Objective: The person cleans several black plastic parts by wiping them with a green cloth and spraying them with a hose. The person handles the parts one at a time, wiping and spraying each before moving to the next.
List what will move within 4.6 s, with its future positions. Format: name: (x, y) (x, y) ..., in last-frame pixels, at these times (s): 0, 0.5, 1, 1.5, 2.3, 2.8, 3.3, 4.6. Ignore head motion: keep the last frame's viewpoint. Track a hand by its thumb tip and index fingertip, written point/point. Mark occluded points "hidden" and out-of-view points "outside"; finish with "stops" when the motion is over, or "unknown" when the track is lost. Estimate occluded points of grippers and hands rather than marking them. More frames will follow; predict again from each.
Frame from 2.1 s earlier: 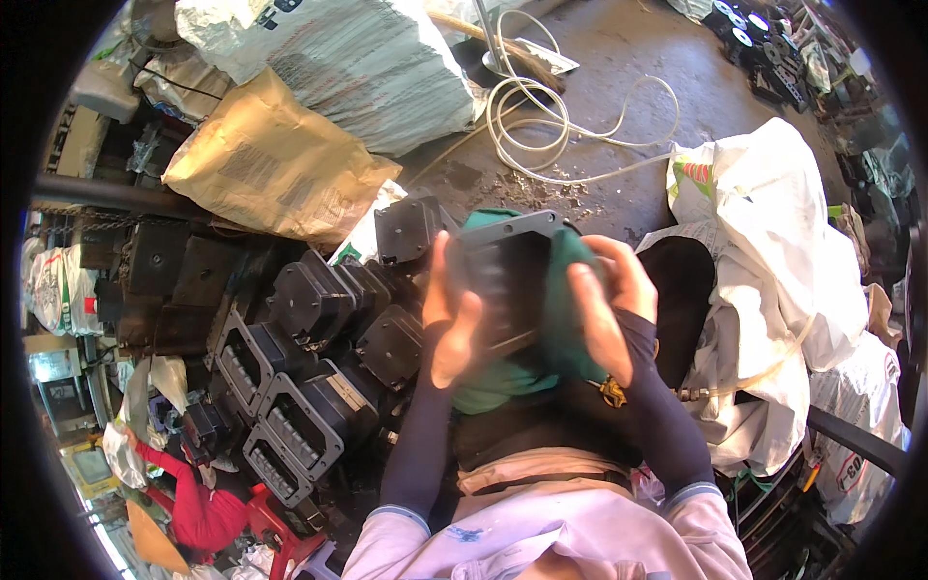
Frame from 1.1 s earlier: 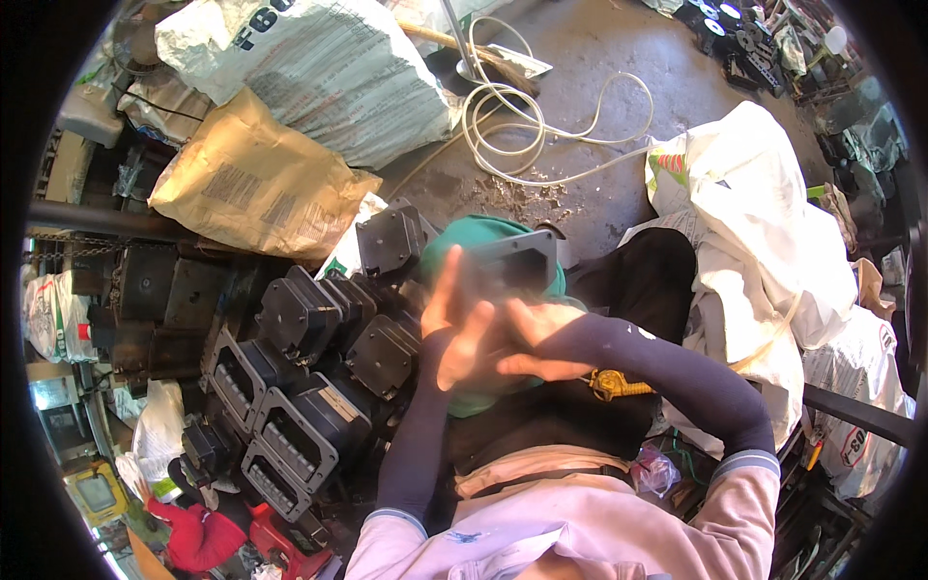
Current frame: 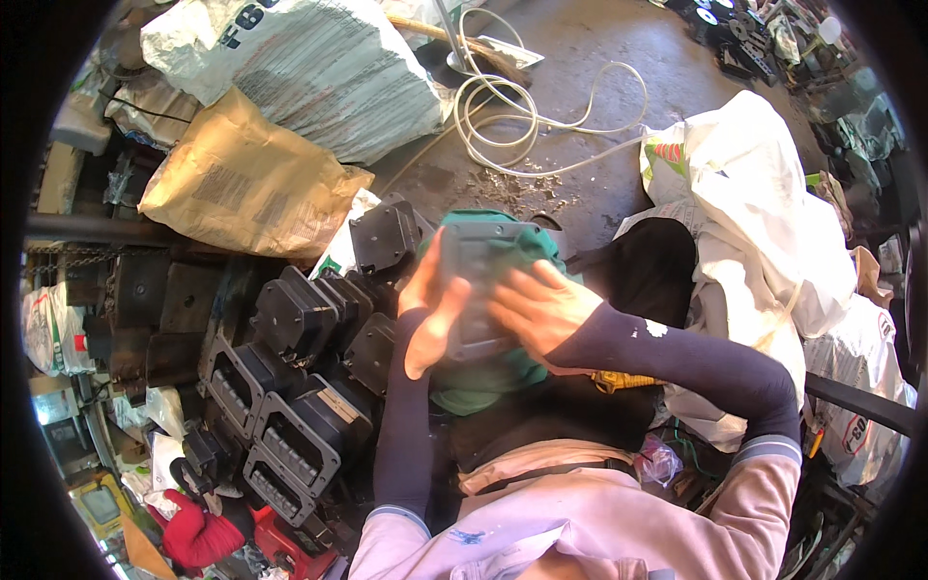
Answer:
black plastic housing: (486, 286) (491, 273) (507, 279) (490, 288) (497, 283) (472, 262) (430, 213) (453, 160)
green cloth: (496, 370) (495, 358) (504, 365) (506, 368) (489, 366) (492, 359) (508, 324) (508, 324)
yellow spray gun with hose: (615, 381) (615, 381) (615, 381) (615, 381) (615, 381) (615, 381) (610, 375) (583, 258)
left hand: (471, 283)/(449, 235) (486, 274)/(464, 229) (499, 291)/(471, 237) (460, 294)/(441, 244) (480, 317)/(453, 254) (438, 266)/(416, 229) (382, 233)/(405, 213) (437, 177)/(399, 158)
right hand: (526, 336)/(501, 306) (503, 350)/(512, 282) (532, 380)/(514, 326) (539, 320)/(532, 296) (491, 302)/(478, 256) (559, 330)/(547, 307) (619, 404)/(608, 367) (571, 274)/(608, 262)

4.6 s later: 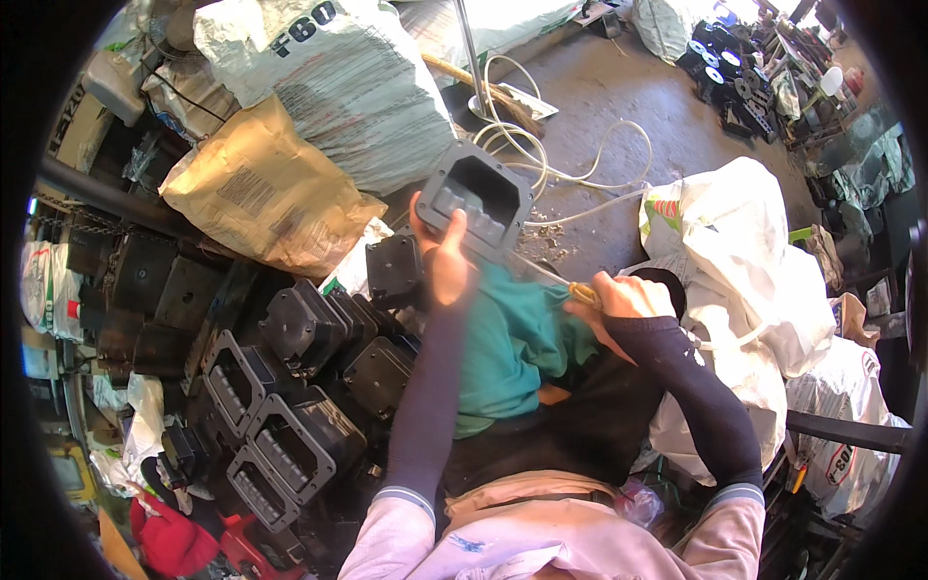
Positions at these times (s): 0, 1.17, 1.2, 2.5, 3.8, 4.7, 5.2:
black plastic housing: (474, 200) (489, 205) (488, 206) (487, 205) (520, 196) (543, 235) (497, 201)
yellow spray gun with hose: (586, 294) (544, 235) (552, 227) (563, 215) (654, 277) (653, 289) (635, 292)
left hand: (458, 214)/(424, 192) (469, 219)/(438, 195) (469, 220)/(438, 195) (457, 213)/(459, 197) (501, 217)/(503, 183) (525, 264)/(535, 243) (466, 207)/(468, 203)
right hand: (572, 312)/(605, 303) (527, 249)/(563, 247) (529, 243)/(565, 241) (539, 228)/(577, 253) (631, 291)/(666, 282) (631, 312)/(667, 303) (612, 304)/(641, 299)

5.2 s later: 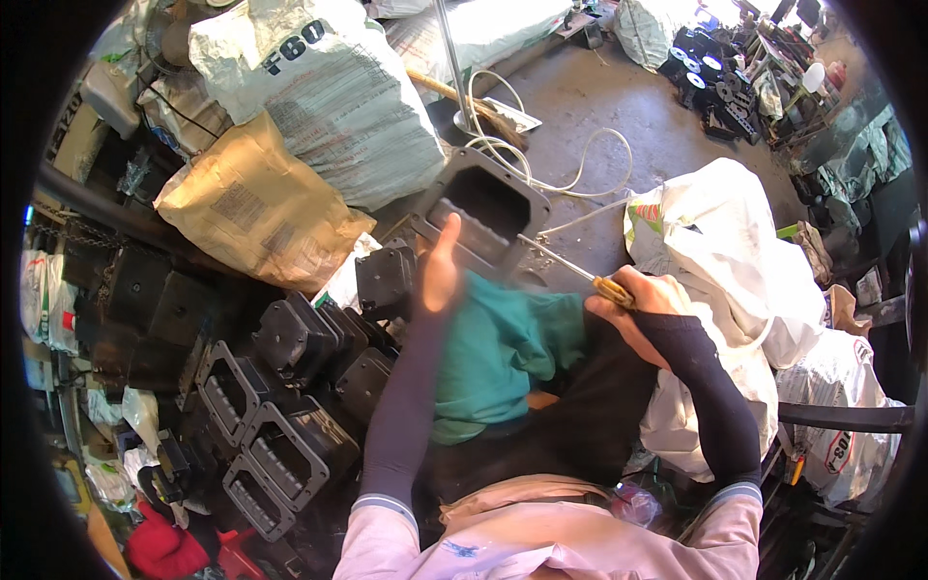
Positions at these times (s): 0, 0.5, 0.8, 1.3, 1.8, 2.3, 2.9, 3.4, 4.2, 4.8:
black plastic housing: (480, 212) (498, 222) (505, 232) (488, 221) (491, 229) (494, 219) (481, 217) (485, 222) (498, 254) (496, 259)
yellow spray gun with hose: (613, 291) (568, 307) (546, 257) (581, 288) (562, 223) (592, 265) (611, 289) (613, 268) (566, 259) (570, 241)
left hand: (450, 218)/(453, 215) (437, 215)/(461, 209) (454, 218)/(478, 221) (426, 218)/(448, 205) (433, 222)/(460, 216) (453, 208)/(451, 204) (435, 207)/(435, 207) (441, 213)/(430, 214) (428, 225)/(465, 200) (426, 229)/(469, 212)
right hand: (593, 305)/(621, 299) (557, 322)/(588, 309) (536, 270)/(564, 262) (564, 305)/(602, 300) (537, 241)/(584, 261) (577, 277)/(611, 273) (600, 300)/(631, 296) (596, 286)/(630, 280) (544, 273)/(586, 281) (549, 257)/(579, 257)

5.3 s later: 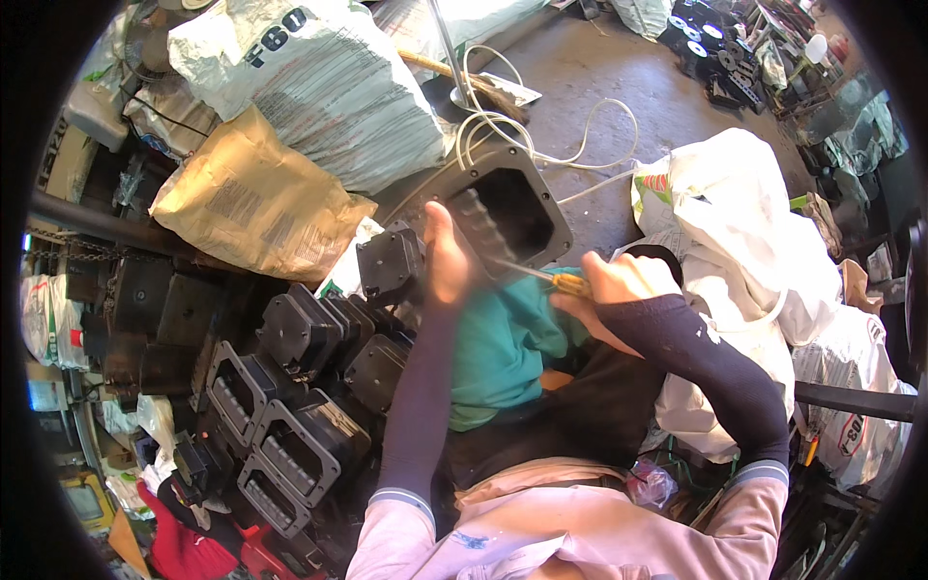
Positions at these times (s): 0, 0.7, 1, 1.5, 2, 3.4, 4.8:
black plastic housing: (503, 216) (494, 215) (497, 212) (469, 190) (488, 194) (411, 223) (403, 537)
yellow spray gun with hose: (571, 286) (579, 233) (613, 258) (603, 232) (542, 235) (601, 236) (550, 478)
left hand: (421, 203)/(470, 190) (424, 207)/(456, 199) (432, 208)/(457, 199) (433, 203)/(430, 192) (463, 206)/(456, 191) (412, 291)/(466, 226) (407, 560)/(356, 509)
right hand: (558, 305)/(600, 288) (566, 251)/(598, 240) (598, 279)/(634, 265) (584, 243)/(621, 241) (524, 249)/(564, 233) (574, 251)/(615, 243) (501, 480)/(455, 408)

